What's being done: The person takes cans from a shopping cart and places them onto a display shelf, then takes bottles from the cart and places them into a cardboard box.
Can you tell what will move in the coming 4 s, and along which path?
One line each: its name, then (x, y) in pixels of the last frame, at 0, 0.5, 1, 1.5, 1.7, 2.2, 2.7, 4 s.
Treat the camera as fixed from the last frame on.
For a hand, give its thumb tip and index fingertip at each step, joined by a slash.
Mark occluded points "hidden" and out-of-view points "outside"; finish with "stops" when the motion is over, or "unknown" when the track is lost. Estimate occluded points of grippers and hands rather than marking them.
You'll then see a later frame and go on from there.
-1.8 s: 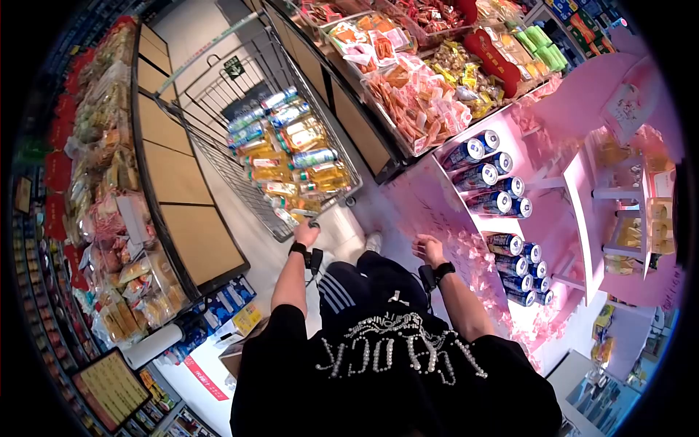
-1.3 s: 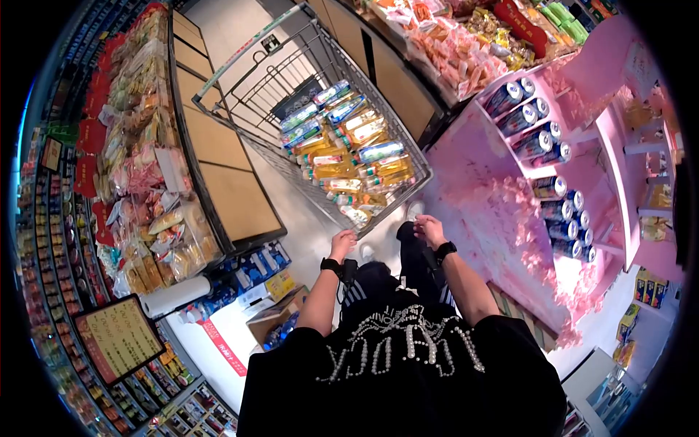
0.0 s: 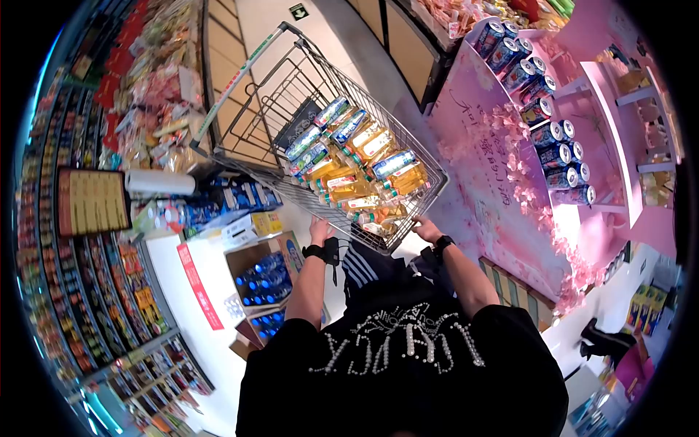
wire shopping cart: (328, 147) (337, 177) (338, 218) stops
tall blue and green can: (392, 164) (392, 164) (392, 164) (409, 207) (399, 206) (438, 218) (513, 226) (582, 214)
left hand: (324, 217)/(316, 212) (369, 246)/(372, 240) (376, 225)/(380, 222) (367, 229)/(370, 228) (373, 223)/(376, 221) (434, 223)/(442, 222) (534, 263)/(542, 269) (588, 231)/(588, 217)
right hand: (413, 227)/(412, 217) (443, 239)/(440, 231) (411, 202)/(404, 186) (397, 197)/(385, 191) (393, 197)/(379, 182) (471, 227)/(468, 220) (578, 259)/(566, 257) (602, 229)/(609, 220)

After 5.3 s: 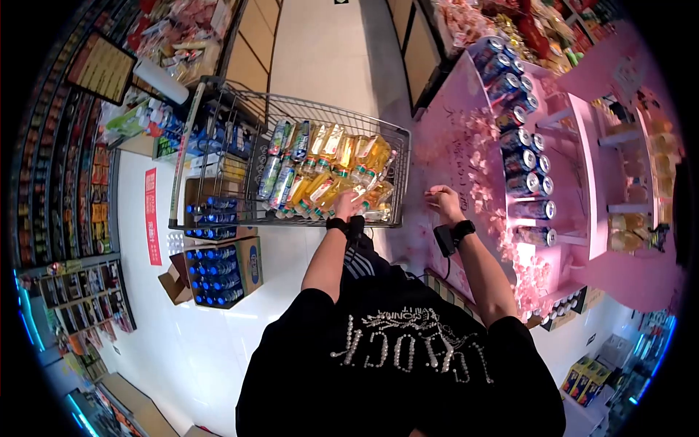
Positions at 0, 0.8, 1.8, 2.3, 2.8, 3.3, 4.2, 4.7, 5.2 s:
tall blue and green can: (283, 185) (284, 185) (430, 213) (465, 197) (459, 188) (470, 196) (546, 280) (539, 279) (537, 277)
left hand: (352, 190)/(354, 185) (269, 193)/(277, 194) (430, 189)/(421, 191) (457, 160)/(477, 176) (451, 151)/(470, 166) (479, 166)/(480, 182) (539, 279)/(547, 271) (535, 277)/(539, 271) (508, 216)/(512, 209)
right hand: (434, 192)/(432, 187) (393, 189)/(388, 187) (451, 203)/(444, 199) (482, 209)/(468, 202) (474, 200)/(461, 193) (471, 196)/(461, 193) (540, 280)/(553, 276) (542, 282)/(554, 274) (530, 220)/(531, 208)

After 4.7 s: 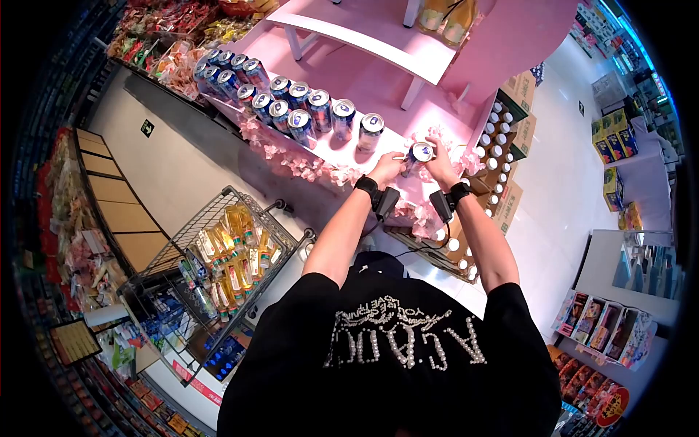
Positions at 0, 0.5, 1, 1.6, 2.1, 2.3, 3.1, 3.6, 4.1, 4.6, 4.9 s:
tall blue and green can: (204, 300) (204, 300) (204, 300) (205, 301) (202, 298) (204, 295) (281, 213) (264, 209) (259, 209) (263, 212) (279, 199)
left hand: (404, 165)/(406, 153) (293, 175)/(296, 163) (212, 301)/(215, 295) (203, 313)/(209, 305) (199, 306)/(205, 303) (200, 302)/(206, 298) (249, 201)/(258, 204) (228, 201)/(247, 192) (229, 196)/(243, 190) (236, 195)/(250, 192) (274, 198)/(276, 185)
right hand: (421, 157)/(425, 137) (312, 151)/(303, 143) (227, 248)/(225, 248) (237, 240)/(238, 239) (250, 239)/(252, 238) (250, 238)/(251, 237) (291, 194)/(287, 202) (280, 206)/(269, 215) (271, 212)/(262, 217) (275, 216)/(265, 217) (295, 209)/(287, 202)

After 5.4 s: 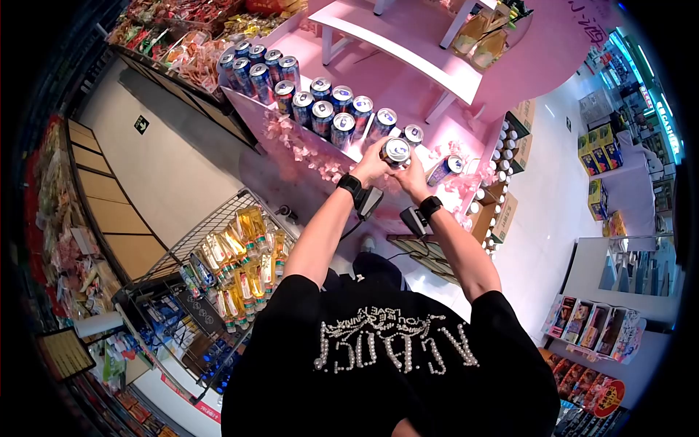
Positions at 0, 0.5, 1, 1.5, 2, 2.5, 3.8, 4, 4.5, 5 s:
tall blue and green can: (201, 271) (201, 271) (201, 271) (201, 271) (201, 271) (201, 268) (309, 214) (307, 205) (304, 205) (313, 202)
left hand: (397, 169)/(399, 137) (400, 167)/(400, 142) (368, 166)/(365, 154) (248, 272)/(251, 268) (213, 290)/(219, 285) (202, 276)/(210, 274) (291, 205)/(289, 206) (289, 187)/(289, 184) (267, 180)/(291, 177) (281, 175)/(303, 168)
right hand: (383, 165)/(398, 142) (398, 167)/(402, 154) (383, 176)/(380, 172) (285, 235)/(282, 235) (243, 245)/(243, 243) (261, 236)/(262, 235) (328, 203)/(322, 203) (330, 200)/(323, 198) (328, 203)/(313, 206) (336, 198)/(316, 208)

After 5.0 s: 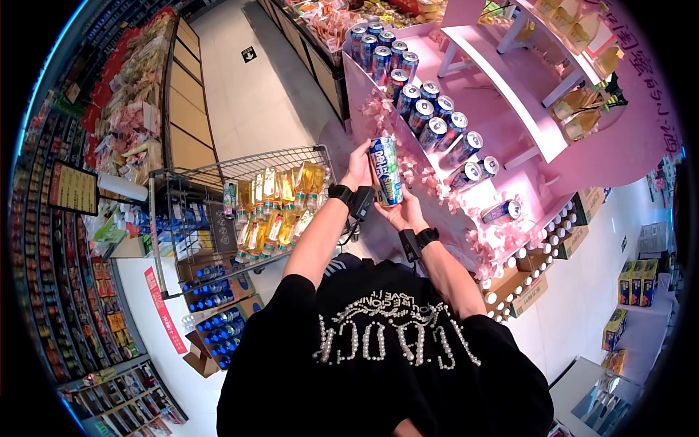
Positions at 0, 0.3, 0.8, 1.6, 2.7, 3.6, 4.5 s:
tall blue and green can: (386, 172) (387, 170) (382, 173) (419, 171) (498, 190) stops
left hand: (370, 136)/(390, 141) (372, 136)/(391, 139) (366, 138)/(386, 143) (417, 129)/(435, 144) (487, 203)/(490, 187) (449, 194)/(459, 187) (231, 221)/(237, 219)
right hand: (404, 181)/(384, 181) (406, 181)/(385, 180) (400, 182)/(382, 182) (436, 167)/(428, 178) (498, 189)/(515, 175) (482, 160)/(480, 154) (303, 196)/(304, 197)

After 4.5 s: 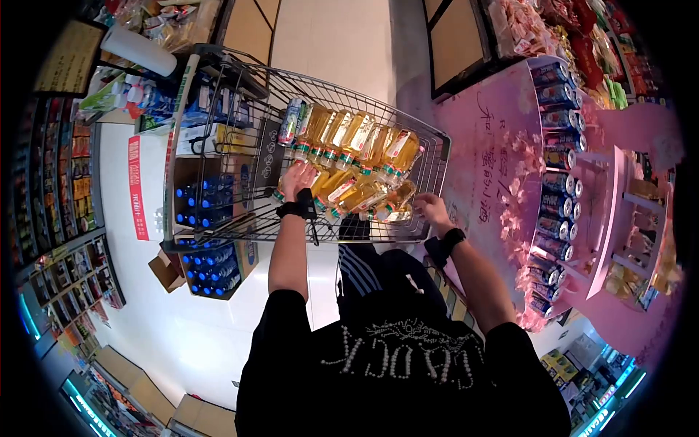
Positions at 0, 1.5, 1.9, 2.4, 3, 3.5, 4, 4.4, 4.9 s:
tall blue and green can: (292, 121) (439, 201) (503, 245) (504, 254) (494, 249) (494, 248) (515, 277) (561, 332) (539, 325)
left hand: (294, 162)/(300, 160) (434, 205)/(421, 192) (531, 250)/(525, 239) (535, 257)/(539, 265) (522, 249)/(528, 258) (521, 246)/(527, 257) (551, 278)/(545, 287) (576, 327)/(573, 321) (544, 320)/(547, 315)
right hand: (418, 199)/(414, 197) (471, 202)/(479, 194) (517, 265)/(508, 258) (515, 278)/(508, 273) (507, 274)/(498, 269) (505, 274)/(497, 268) (538, 297)/(544, 275) (566, 332)/(579, 325) (534, 325)/(550, 326)

